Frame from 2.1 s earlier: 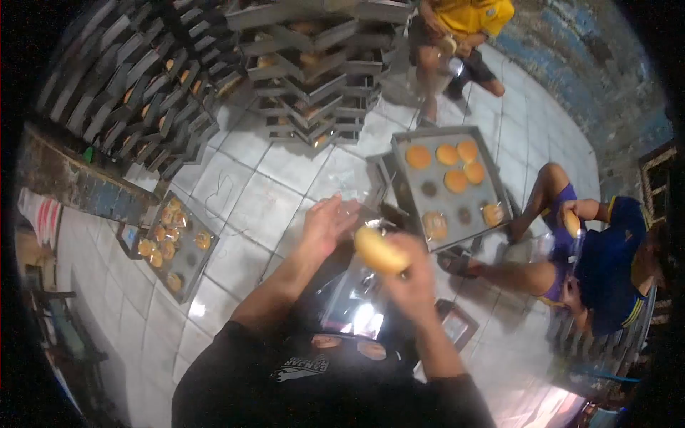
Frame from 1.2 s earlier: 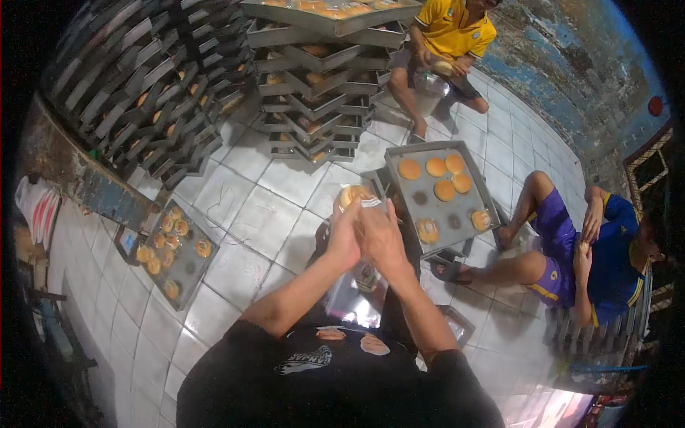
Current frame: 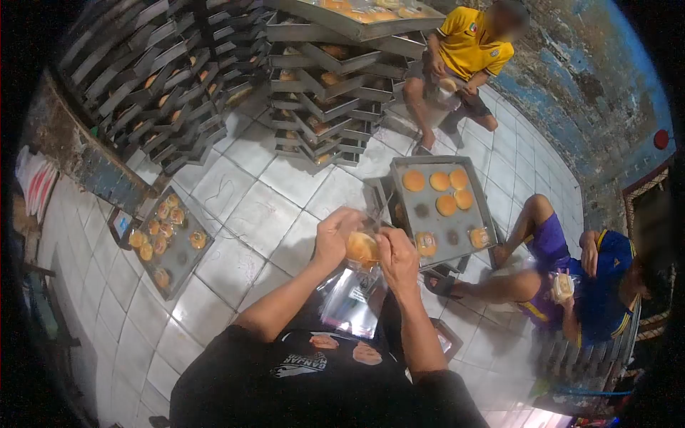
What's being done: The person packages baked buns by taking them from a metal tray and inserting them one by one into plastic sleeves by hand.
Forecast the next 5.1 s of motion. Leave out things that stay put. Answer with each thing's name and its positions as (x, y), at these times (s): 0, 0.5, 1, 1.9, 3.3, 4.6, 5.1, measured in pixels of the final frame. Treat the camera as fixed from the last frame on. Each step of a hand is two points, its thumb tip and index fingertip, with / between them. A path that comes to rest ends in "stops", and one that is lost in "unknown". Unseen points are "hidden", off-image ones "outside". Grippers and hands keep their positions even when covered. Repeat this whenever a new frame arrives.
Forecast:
round golden bun: (362, 248) (369, 227) (424, 210) stops
round golden bun: (413, 181) (413, 181) (413, 181) (413, 181) (410, 236) (370, 225) (354, 204)
clear printed plastic sleeve: (363, 240) (370, 219) (423, 212) stops
clear printed plastic sleeve: hidden hidden hidden (375, 199) (365, 212) (366, 214) (355, 211)
left hand: (355, 216)/(363, 219) (341, 207)/(342, 215) (373, 232)/(373, 214) (358, 223)/(363, 233) (359, 209)/(365, 215) (359, 233)/(369, 223) (337, 196)/(365, 196)
right hand: (383, 236)/(384, 231) (401, 221)/(397, 231) (426, 238)/(427, 238) (436, 265)/(442, 253) (409, 251)/(420, 238) (368, 258)/(368, 230) (358, 256)/(360, 244)

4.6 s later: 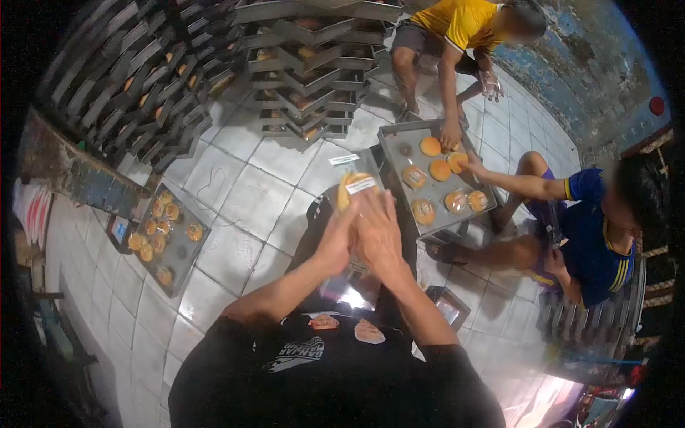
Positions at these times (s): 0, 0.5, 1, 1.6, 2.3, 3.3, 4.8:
round golden bun: (356, 190) (340, 172) (348, 220) (358, 219) (362, 208) (399, 145) (399, 145)
round golden bun: (440, 170) (440, 170) (440, 170) (440, 170) (440, 170) (440, 170) (374, 214)
clear printed plastic sleeve: (351, 179) (342, 177) (349, 221) (358, 213) (362, 209) (399, 145) (399, 145)
clear printed plastic sleeve: hidden hidden hidden hidden hidden (361, 166) (371, 184)
left hand: (346, 200)/(357, 190) (319, 164)/(350, 162) (317, 189)/(345, 197) (334, 176)/(341, 185) (330, 199)/(335, 198) (346, 193)/(352, 200) (362, 186)/(376, 193)
right hand: (359, 226)/(355, 196) (346, 224)/(347, 210) (355, 229)/(363, 213) (378, 178)/(378, 196) (383, 217)/(375, 219) (435, 250)/(437, 245) (377, 234)/(379, 213)

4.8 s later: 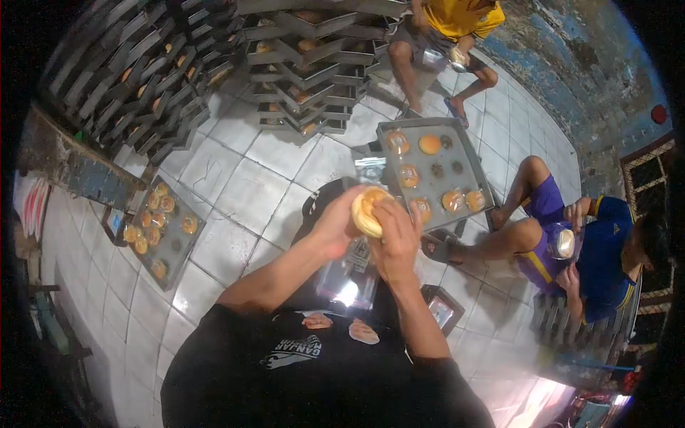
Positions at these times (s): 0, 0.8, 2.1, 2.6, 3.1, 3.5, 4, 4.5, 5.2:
round golden bun: (370, 212) (348, 191) (346, 214) (343, 221) (443, 174) stops
round golden bun: (429, 143) (429, 143) (429, 143) (429, 143) (429, 143) (429, 143) (429, 143) (424, 140) (374, 210)
clear printed plastic sleeve: (367, 181) (348, 188) (349, 209) (343, 221) (443, 174) stops
clear printed plastic sleeve: hidden hidden hidden hidden hidden (374, 249) (357, 176) (343, 175) (357, 174)
left hand: (358, 182)/(373, 190) (320, 166)/(342, 162) (340, 174)/(345, 182) (317, 209)/(321, 214) (352, 242)/(360, 225) (359, 261)/(362, 257) (350, 181)/(353, 191) (342, 182)/(342, 196) (353, 170)/(361, 175)
right hand: (372, 232)/(375, 211) (349, 220)/(348, 200) (373, 195)/(375, 198) (362, 236)/(360, 245) (438, 205)/(457, 191) (402, 267)/(404, 258) (431, 167)/(429, 171) (423, 135)/(430, 139) (380, 232)/(389, 211)

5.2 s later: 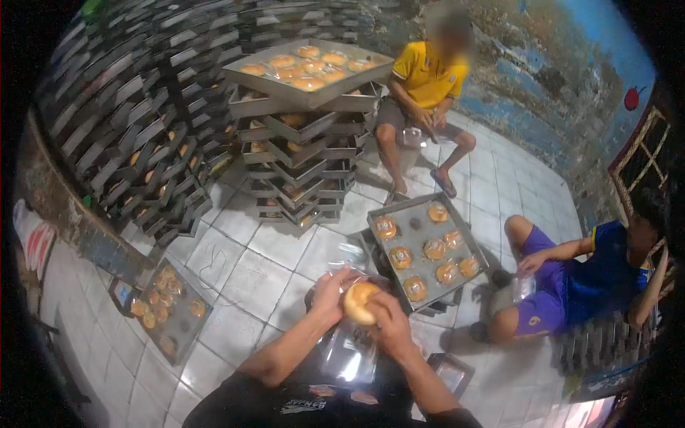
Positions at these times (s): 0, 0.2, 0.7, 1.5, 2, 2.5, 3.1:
round golden bun: (362, 302) (353, 306) (339, 290) (311, 278) (336, 304) (335, 312) (334, 302)
clear printed plastic sleeve: (347, 270) (353, 274) (341, 279) (312, 281) (336, 299) stops
left hand: (342, 267)/(350, 270) (345, 281)/(357, 284) (331, 298)/(345, 293) (294, 268)/(321, 265) (324, 278)/(335, 278) (316, 273)/(326, 282) (311, 299)/(316, 303)
right hand: (369, 319)/(373, 301) (361, 324)/(360, 308) (339, 322)/(339, 301) (344, 341)/(351, 331) (357, 286)/(358, 284) (350, 287)/(355, 293) (356, 312)/(353, 322)

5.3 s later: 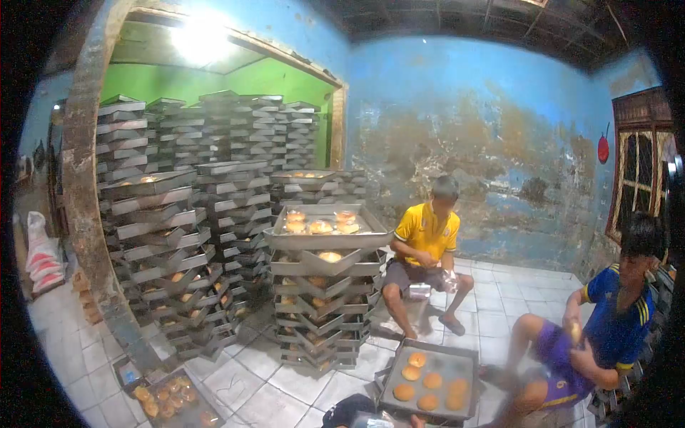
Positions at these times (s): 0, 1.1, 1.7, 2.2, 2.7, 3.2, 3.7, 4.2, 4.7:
round golden bun: (404, 393) (404, 393) (406, 389) (375, 403) (350, 398) (355, 392) (339, 393) (330, 391) (339, 396)
clear printed plastic sleeve: hidden outside (342, 410) (360, 396) (346, 393) (356, 398) (340, 401) (329, 398) (340, 404)
left hand: outside (353, 396)/(354, 403) (351, 385)/(357, 391) (357, 379)/(372, 384) (336, 389)/(347, 385) (328, 380)/(353, 378) (320, 379)/(341, 377) (312, 377)/(331, 374) (320, 379)/(338, 376)
right hand: outside/(410, 418) (412, 394)/(414, 391) (405, 383)/(409, 383) (382, 405)/(381, 399) (356, 410)/(352, 394) (345, 421)/(346, 416) outside (352, 420)/(358, 417) (356, 409)/(360, 403)

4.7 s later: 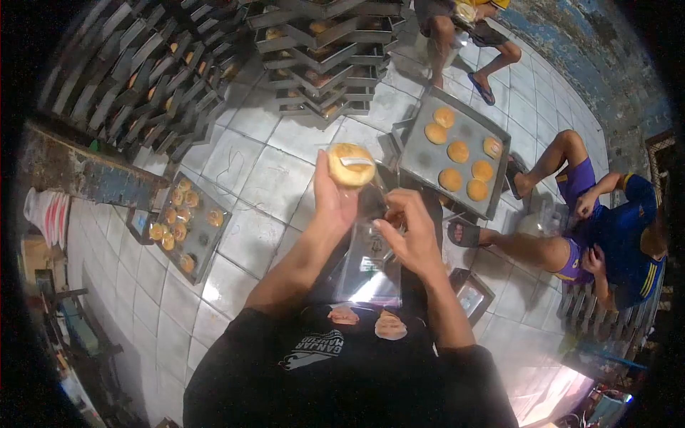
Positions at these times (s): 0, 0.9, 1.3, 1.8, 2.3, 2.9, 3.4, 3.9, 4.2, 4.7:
round golden bun: (351, 166) (358, 186) (379, 199) (383, 197) (394, 195) (428, 157) stops
round golden bun: (451, 180) (451, 180) (451, 180) (451, 180) (451, 180) (451, 180) (451, 180) (449, 175) (463, 159) (411, 230)
clear printed plastic sleeve: (351, 170) (358, 190) (379, 195) (383, 186) (394, 195) (428, 157) stops
clear printed plastic sleeve: hidden hidden hidden hidden hidden hidden (382, 228) (335, 193) (343, 180) (369, 154)
left hand: (322, 153)/(351, 145) (328, 169)/(363, 164) (357, 170)/(370, 170) (349, 152)/(360, 159) (360, 176)/(368, 177) (361, 256)/(377, 243) (365, 228)/(364, 236) (318, 196)/(324, 205) (324, 174)/(330, 187) (355, 153)/(365, 157)
right hand: (380, 218)/(386, 207) (384, 235)/(398, 212) (403, 188)/(401, 183) (411, 160)/(410, 171) (411, 210)/(406, 214) (411, 260)/(422, 230) (475, 198)/(468, 193) (452, 169)/(453, 176) (468, 163)/(469, 161) (407, 245)/(420, 225)

